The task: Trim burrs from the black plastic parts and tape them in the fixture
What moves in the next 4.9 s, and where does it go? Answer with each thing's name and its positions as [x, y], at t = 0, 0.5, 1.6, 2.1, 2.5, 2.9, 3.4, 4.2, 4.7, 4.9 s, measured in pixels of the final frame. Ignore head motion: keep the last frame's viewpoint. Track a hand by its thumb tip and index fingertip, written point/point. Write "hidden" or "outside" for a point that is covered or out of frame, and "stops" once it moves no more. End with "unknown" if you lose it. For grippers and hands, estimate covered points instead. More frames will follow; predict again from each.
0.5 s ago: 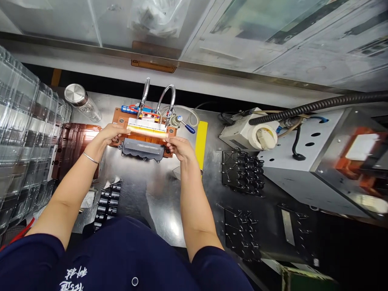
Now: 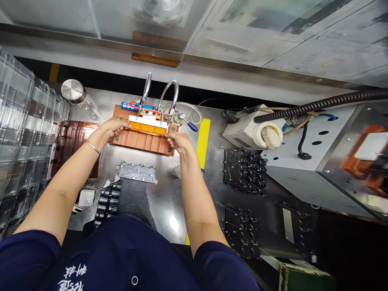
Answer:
black plastic part: [137, 171] [137, 171] [136, 162] [139, 168] [147, 148] [144, 147] [125, 163] stops
amber tape strip: [147, 129] [147, 129] [146, 129] [146, 129] [146, 129] [146, 129] [146, 129] [133, 128] stops
left hand: [134, 126]/[126, 125] [133, 127]/[125, 126] [125, 161]/[122, 150] [128, 162]/[122, 158] [134, 153]/[126, 138] [126, 131]/[126, 133] [129, 130]/[128, 132] [130, 131]/[132, 133] stops
right hand: [163, 135]/[168, 135] [162, 133]/[169, 136] [154, 168]/[152, 164] [154, 169]/[154, 165] [156, 154]/[167, 147] [155, 152]/[164, 147] [142, 150]/[145, 154] [128, 124]/[130, 129] [130, 125]/[132, 131] [128, 128]/[131, 133]

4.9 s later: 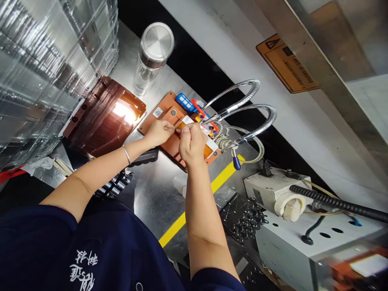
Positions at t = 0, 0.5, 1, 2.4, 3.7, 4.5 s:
black plastic part: [144, 157] [144, 157] [144, 157] hidden [144, 162] [179, 151]
amber tape strip: [181, 127] [180, 127] [182, 130] hidden [194, 137] [194, 137]
left hand: [173, 129]/[175, 131] [172, 131]/[175, 133] [171, 131]/[175, 133] [172, 131]/[175, 133] [139, 170]/[152, 154] [177, 158]/[186, 156]
right hand: [186, 127]/[183, 135] [176, 132]/[175, 137] [188, 134]/[183, 137] [177, 131]/[180, 134] [157, 187]/[160, 179] [197, 167]/[185, 167]

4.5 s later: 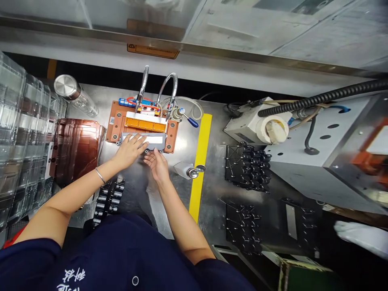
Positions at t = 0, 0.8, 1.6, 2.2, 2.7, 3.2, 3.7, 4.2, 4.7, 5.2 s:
black plastic part: [143, 142] [146, 127] [146, 126] [145, 125] [143, 134] [131, 180] hidden outside stops
amber tape strip: hidden hidden hidden hidden hidden hidden hidden hidden [66, 182] [63, 210]
clear tape backing film: hidden hidden hidden hidden hidden hidden hidden hidden [67, 190] [63, 211]
blue-handled valve lever: [193, 122] [193, 122] [197, 106] [198, 111] [191, 115] stops
left hand: [140, 148]/[148, 143] [141, 136]/[147, 131] [148, 141]/[148, 130] [149, 139]/[147, 130] [130, 136]/[121, 127] [97, 217]/[109, 213] unknown
right hand: [155, 146]/[151, 151] [169, 142]/[167, 140] [199, 108]/[197, 106] [197, 113]/[199, 113] [155, 146]/[166, 131] [106, 245]/[100, 231] [104, 217]/[109, 214] [72, 185]/[69, 177] [64, 230]/[63, 221] [59, 218]/[58, 218]

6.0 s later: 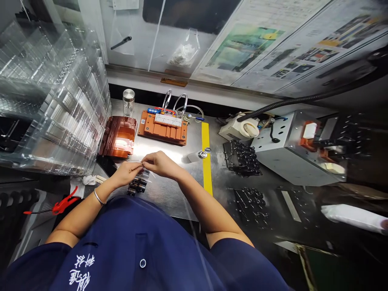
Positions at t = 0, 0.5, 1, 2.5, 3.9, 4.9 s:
amber tape strip: [142, 164] [241, 205] outside outside [193, 149] [175, 121]
clear tape backing film: [141, 165] [152, 205] outside hidden hidden hidden
left hand: [144, 167]/[144, 171] [142, 207]/[139, 203] outside [289, 281]/[283, 269] [207, 139]/[201, 141] [165, 120]/[158, 122]
right hand: [146, 163]/[143, 167] [256, 210]/[254, 212] outside outside [196, 161]/[191, 163] [187, 128]/[187, 130]

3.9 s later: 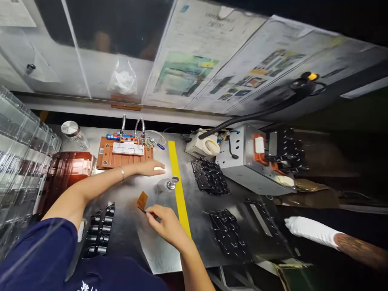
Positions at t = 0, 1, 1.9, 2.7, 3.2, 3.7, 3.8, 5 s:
black plastic part: [106, 227] [106, 227] [106, 227] [132, 177] [130, 153] stops
amber tape strip: [142, 200] [131, 151] [130, 151] [126, 151] hidden hidden hidden hidden
left hand: [164, 173]/[160, 173] [120, 150]/[112, 153] [116, 153]/[113, 154] [107, 170]/[109, 169] [124, 160]/[129, 157] [127, 162]/[130, 155] stops
right hand: [149, 213]/[144, 216] [146, 157]/[146, 158] [145, 159]/[145, 163] [134, 176]/[137, 179] [137, 163]/[137, 167] [161, 147]/[164, 149] [160, 149]/[164, 150] [163, 145]/[163, 141]

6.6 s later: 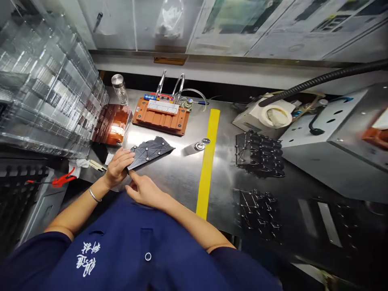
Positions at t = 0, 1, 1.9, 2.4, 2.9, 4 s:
black plastic part: [149, 152] [2, 85] [24, 95] stops
amber tape strip: hidden hidden hidden hidden [113, 132] [103, 129]
left hand: [127, 164]/[134, 161] [18, 96]/[3, 92] [104, 140]/[101, 136] [106, 133]/[101, 129] [104, 138]/[104, 132] [106, 137]/[110, 137]
right hand: [133, 182]/[129, 176] [107, 143]/[107, 139] [115, 141]/[115, 138] [119, 132]/[123, 131] [116, 143]/[115, 137] [106, 135]/[103, 138]

